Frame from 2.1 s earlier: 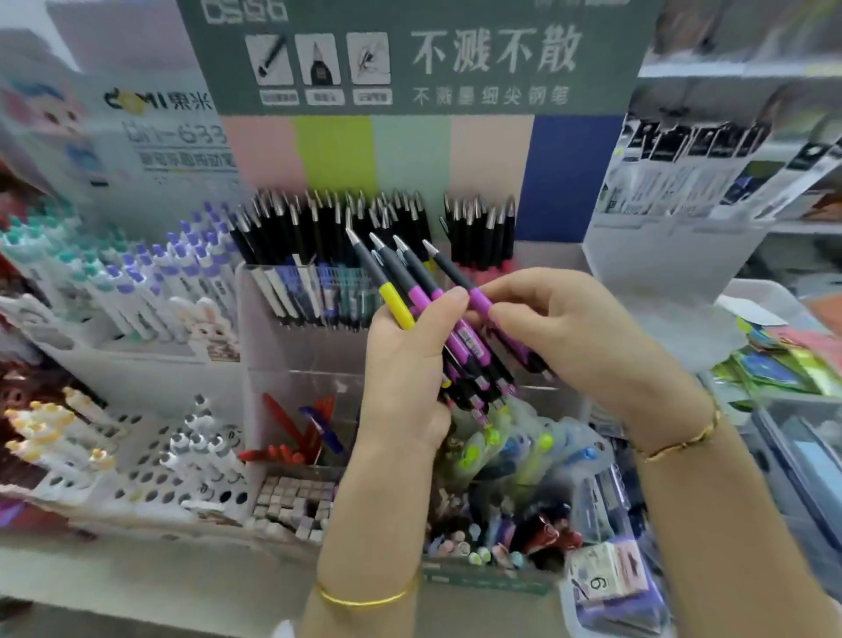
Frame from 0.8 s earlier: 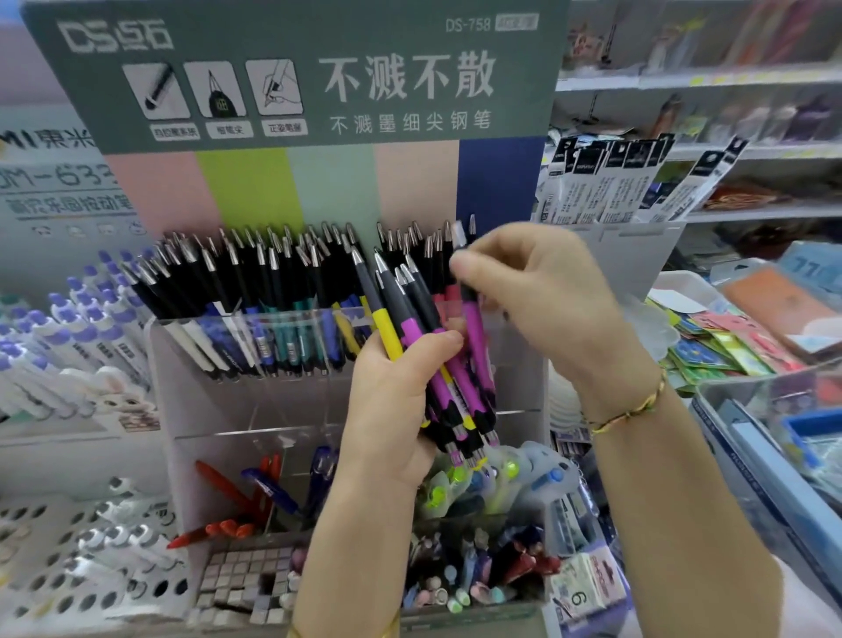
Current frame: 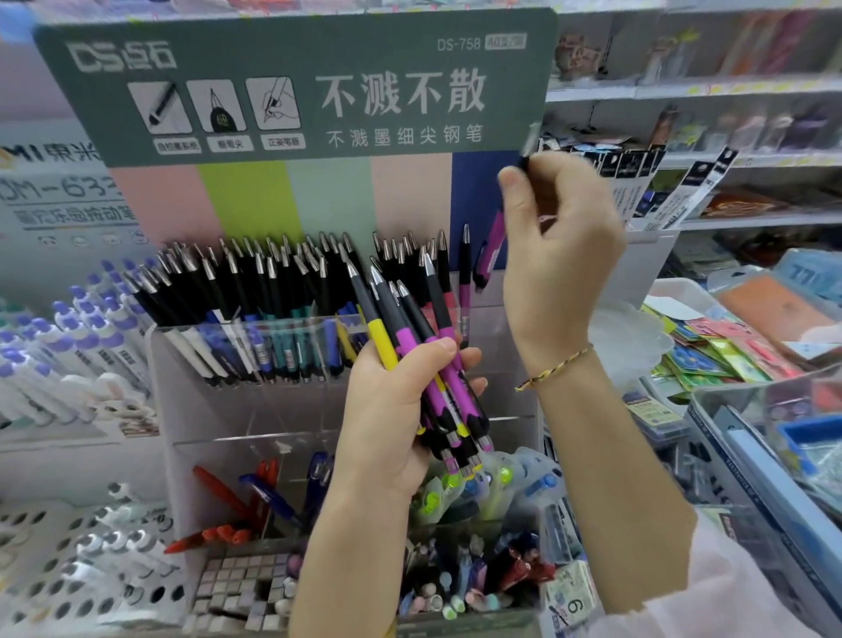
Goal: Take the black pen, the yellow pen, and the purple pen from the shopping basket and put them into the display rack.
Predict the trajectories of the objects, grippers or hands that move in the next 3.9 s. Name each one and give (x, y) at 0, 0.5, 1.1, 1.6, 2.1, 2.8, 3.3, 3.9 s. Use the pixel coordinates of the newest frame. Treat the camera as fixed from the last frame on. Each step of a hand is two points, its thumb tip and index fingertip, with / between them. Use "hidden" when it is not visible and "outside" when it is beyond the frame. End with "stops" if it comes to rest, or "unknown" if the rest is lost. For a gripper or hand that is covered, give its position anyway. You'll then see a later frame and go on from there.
bunch of purple, yellow and pink pens: (424, 362) (438, 363) (428, 358) (446, 363) (440, 369) (449, 373) (461, 394) (456, 379)
purple pen with black grip: (500, 221) (480, 291) (483, 294) (483, 294) (483, 294) hidden hidden hidden
purple pen with black grip: (449, 345) (469, 350) (521, 236) (508, 265) (495, 296) hidden hidden hidden
purple pen with black grip: hidden hidden (455, 362) (480, 362) (534, 228) (493, 292) hidden hidden
purple pen with black grip: hidden hidden hidden hidden hidden hidden (456, 380) (461, 331)
yellow pen with black grip: hidden hidden hidden hidden hidden (474, 385) (481, 409) (472, 400)
yellow pen with black grip: (383, 345) (400, 342) (394, 340) (408, 338) (410, 347) (417, 349) (432, 353) (425, 344)
left hand: (453, 339)/(446, 329) (468, 337)/(454, 318) (462, 336)/(451, 322) (477, 336)/(486, 317) (473, 336)/(471, 347) (484, 347)/(488, 333) (494, 351)/(492, 332) (471, 314)/(491, 329)
right hand: (514, 163)/(517, 170) (477, 237)/(484, 260) (524, 171)/(526, 203) (459, 257)/(476, 294) (537, 170)/(538, 197) (477, 250)/(510, 252) (416, 314)/(447, 296) (456, 277)/(459, 263)

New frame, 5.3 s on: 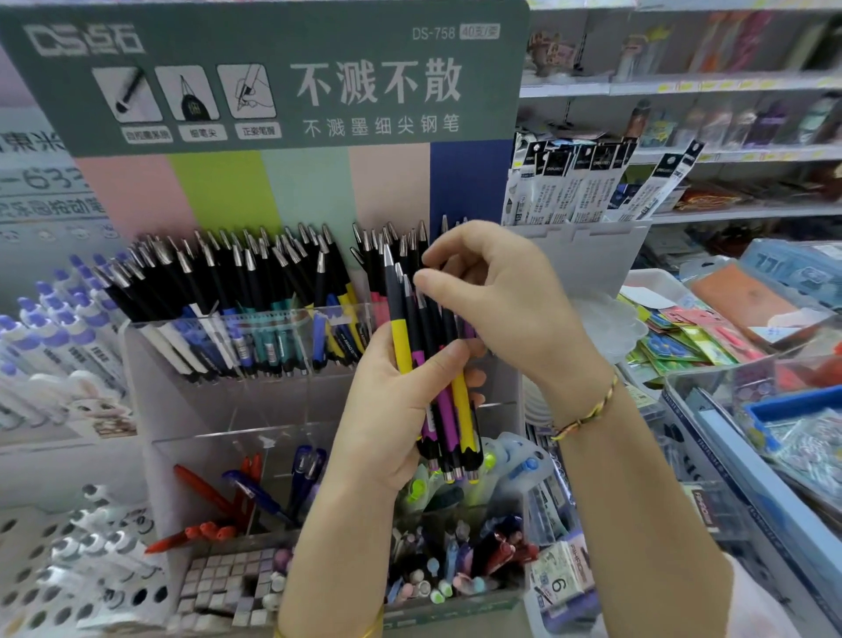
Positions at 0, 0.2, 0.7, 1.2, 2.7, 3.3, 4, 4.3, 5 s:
bunch of purple, yellow and pink pens: (434, 375) (425, 376) (292, 393) (306, 405) (308, 410) (344, 395) (355, 394) (367, 394) (389, 397)
yellow pen with black grip: (458, 388) (450, 382) (347, 241) (329, 303) hidden hidden hidden hidden hidden
yellow pen with black grip: (401, 346) (392, 348) (256, 374) (263, 383) (321, 305) hidden hidden hidden hidden
pink pen with black grip: hidden hidden hidden (333, 401) (327, 389) (403, 215) (402, 322) hidden hidden
purple pen with black grip: hidden hidden hidden hidden hidden hidden (343, 395) (349, 391) (374, 382)
left hand: (470, 343)/(454, 323) (451, 342)/(448, 322) (321, 356)/(313, 342) (334, 365)/(341, 352) (340, 372)/(344, 361) (367, 355)/(369, 336) (382, 355)/(392, 343) (380, 345)/(401, 328) (435, 383)/(434, 371)
right hand: (414, 270)/(421, 264) (407, 284)/(431, 301) (354, 149)/(364, 176) (338, 220)/(335, 219) (331, 214)/(336, 209) (430, 131)/(427, 147) (394, 226)/(410, 211) (368, 279)/(385, 316) (347, 289)/(365, 302)

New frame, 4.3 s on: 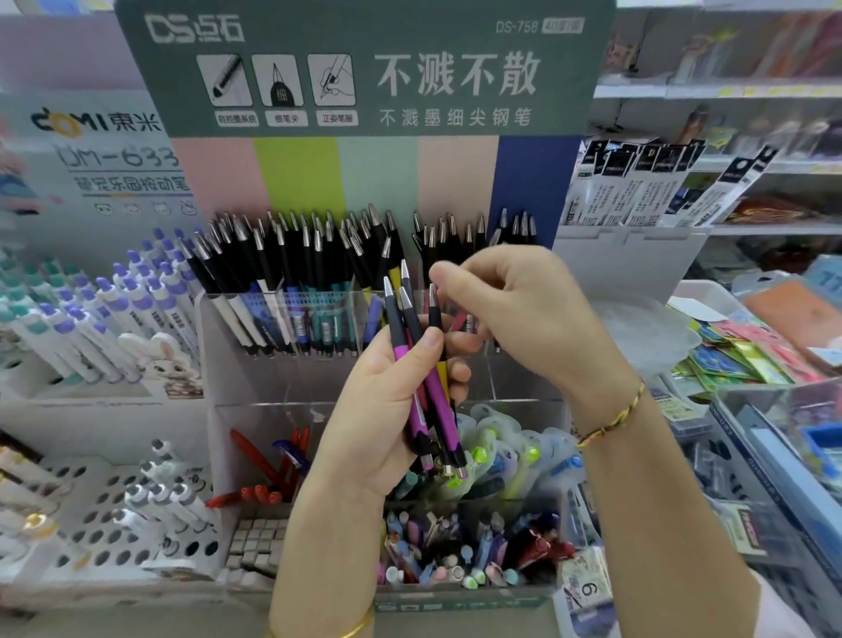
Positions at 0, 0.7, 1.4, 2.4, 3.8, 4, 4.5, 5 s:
bunch of purple, yellow and pink pens: (424, 375) (446, 380) (424, 388) (480, 359) hidden hidden hidden hidden
purple pen with black grip: (407, 371) (433, 364) (456, 277) hidden hidden hidden hidden hidden
purple pen with black grip: hidden (444, 420) (424, 404) (486, 379) (529, 283) (529, 296) hidden hidden
pink pen with black grip: hidden hidden (414, 357) (468, 340) (444, 342) (448, 342) (410, 304) (439, 227)
yellow pen with black grip: hidden hidden (438, 404) (498, 373) (468, 366) (471, 366) (492, 315) (499, 310)
left hand: (442, 329)/(459, 315) (492, 370)/(490, 358) (454, 352)/(463, 344) (496, 338)/(515, 322) (469, 332)/(484, 307) (472, 329)/(485, 304) (416, 286)/(450, 267) (453, 226)/(452, 190)
right hand: (434, 264)/(445, 302) (414, 272)/(429, 287) (445, 201)/(460, 210) (528, 198)/(534, 205) (517, 218)/(527, 228) (514, 218)/(522, 231) (492, 231)/(497, 261) (494, 227)/(499, 250)

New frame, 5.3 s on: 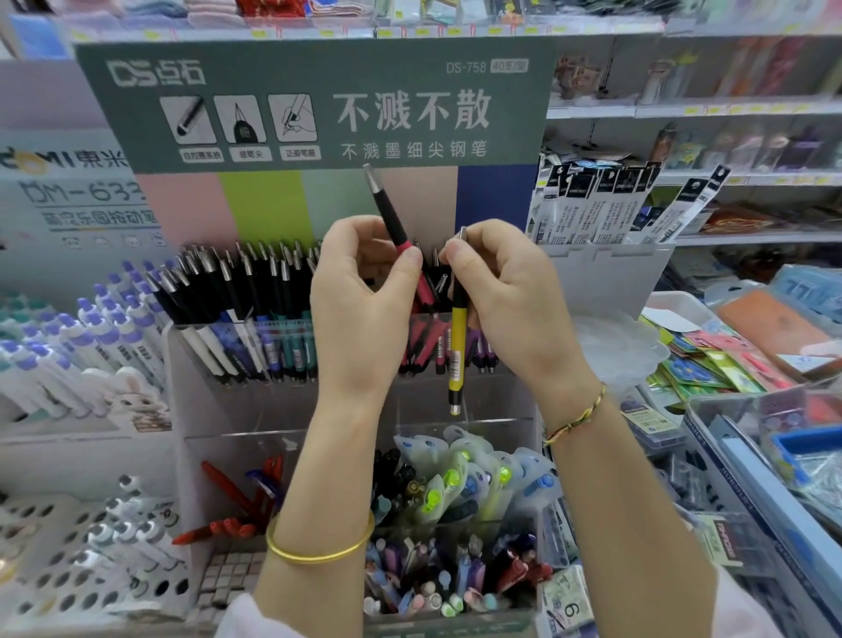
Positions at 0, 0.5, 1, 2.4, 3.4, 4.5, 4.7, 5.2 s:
pink pen with black grip: (409, 257) (422, 306) hidden hidden hidden hidden hidden hidden
yellow pen with black grip: (458, 326) (462, 333) (430, 324) (354, 337) hidden hidden hidden hidden
yellow pen with black grip: hidden hidden hidden hidden outside outside outside (326, 617)
left hand: (416, 244)/(402, 228) (421, 296)/(403, 284) (378, 279)/(346, 275) (338, 415)/(338, 396) outside outside outside (358, 575)/(378, 528)
right hand: (450, 236)/(443, 255) (454, 249)/(453, 270) (436, 236)/(433, 259) (365, 386)/(370, 385) outside outside outside (352, 533)/(352, 559)

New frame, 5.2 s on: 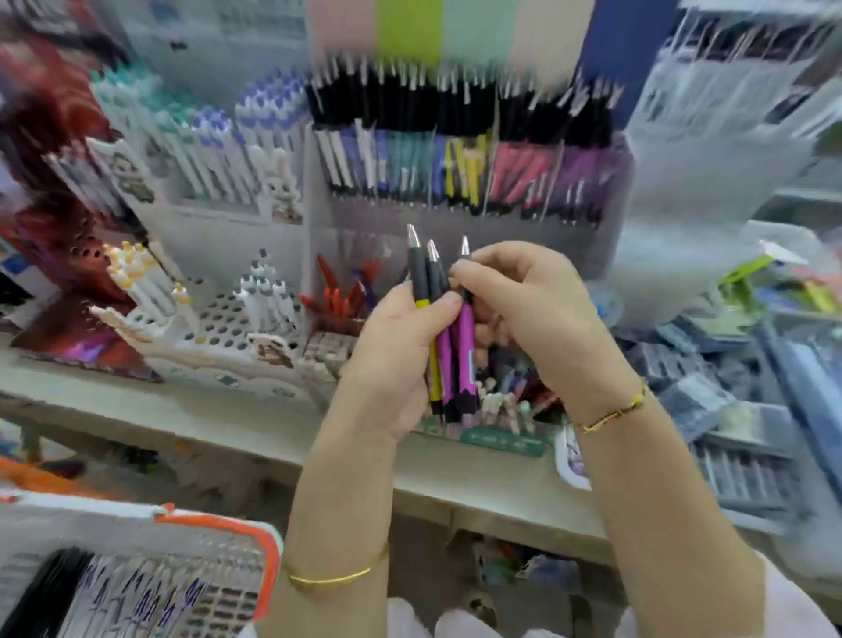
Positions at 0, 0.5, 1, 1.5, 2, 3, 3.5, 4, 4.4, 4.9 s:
purple pen with black grip: (466, 329) (724, 32) (642, 126) hidden hidden hidden hidden hidden hidden hidden
purple pen with black grip: (443, 335) (567, 224) (592, 200) (707, 41) (630, 134) hidden hidden hidden hidden hidden
purple pen with black grip: hidden (556, 233) (579, 213) (577, 201) (579, 201) (621, 116) (622, 129) hidden hidden hidden
yellow pen with black grip: hidden hidden hidden (560, 218) (559, 209) (550, 215) (560, 206) (558, 184) (540, 60) (483, 92)
yellow pen with black grip: (426, 322) (536, 210) (560, 192) (551, 199) (549, 199) (542, 210) (549, 201) (517, 209) (434, 192) (436, 179)
left hand: (456, 295)/(473, 277) (570, 194)/(577, 176) (598, 178)/(610, 161) (578, 165)/(592, 173) (587, 172)/(609, 167) (571, 176)/(588, 173) (579, 170)/(598, 167) (549, 172)/(579, 174) (445, 157)/(454, 157) (446, 172)/(461, 154)
right hand: (457, 264)/(454, 282) outside (645, 80)/(652, 111) outside (629, 90)/(632, 111) (639, 47)/(638, 66) (625, 88)/(639, 83) (580, 107)/(573, 138) (567, 22)/(567, 24) (473, 33)/(494, 59)

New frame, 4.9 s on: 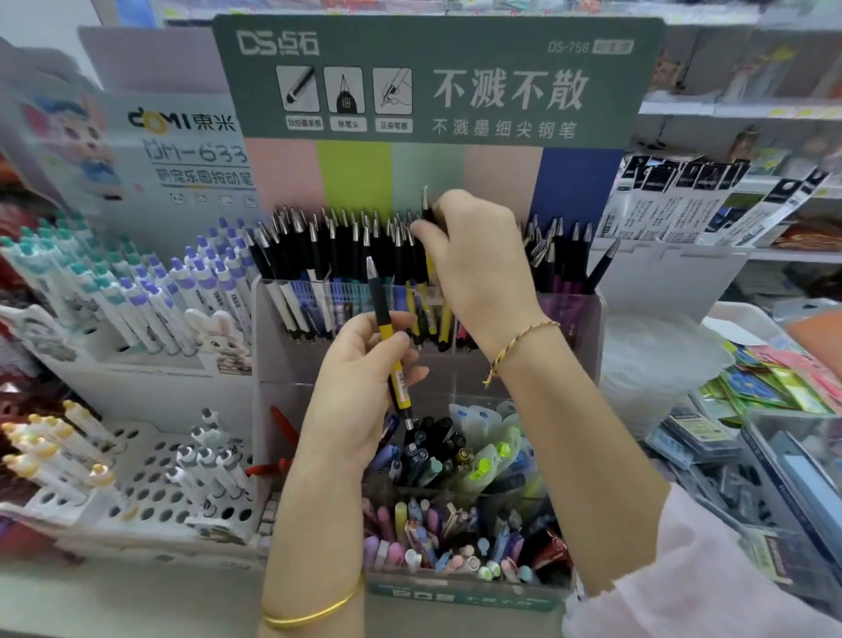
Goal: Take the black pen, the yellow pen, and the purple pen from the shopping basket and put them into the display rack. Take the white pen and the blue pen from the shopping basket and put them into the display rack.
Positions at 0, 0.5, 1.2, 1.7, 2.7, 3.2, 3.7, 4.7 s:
yellow pen with black grip: (432, 257) (423, 298) hidden hidden hidden hidden hidden hidden
yellow pen with black grip: (389, 345) (394, 329) (434, 278) (438, 294) hidden hidden hidden hidden
left hand: (401, 334)/(415, 319) (406, 326)/(400, 307) (418, 325)/(404, 292) (417, 339)/(406, 307) outside outside outside outside
right hand: (415, 208)/(439, 230) (404, 257)/(411, 267) (418, 241)/(441, 233) (442, 285)/(457, 287) outside outside outside outside

